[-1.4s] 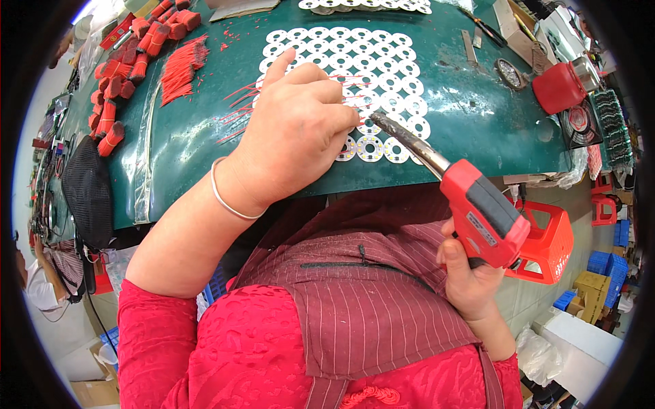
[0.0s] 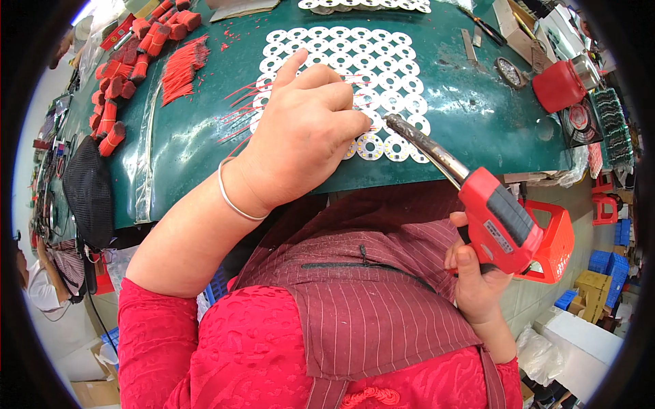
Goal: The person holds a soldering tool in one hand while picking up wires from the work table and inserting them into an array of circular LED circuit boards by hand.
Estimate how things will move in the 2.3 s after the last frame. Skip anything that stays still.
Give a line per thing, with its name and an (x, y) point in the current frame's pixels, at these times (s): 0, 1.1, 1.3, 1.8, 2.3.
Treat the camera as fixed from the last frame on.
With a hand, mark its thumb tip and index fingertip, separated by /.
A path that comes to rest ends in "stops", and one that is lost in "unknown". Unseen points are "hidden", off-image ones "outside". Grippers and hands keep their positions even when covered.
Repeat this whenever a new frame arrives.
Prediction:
red soldering gun: (489, 212) (478, 211) (478, 211) (491, 216) (485, 226)
right hand: (454, 251)/(473, 210) (444, 250)/(455, 225) (444, 252)/(456, 224) (457, 254)/(470, 216) (451, 266)/(461, 235)

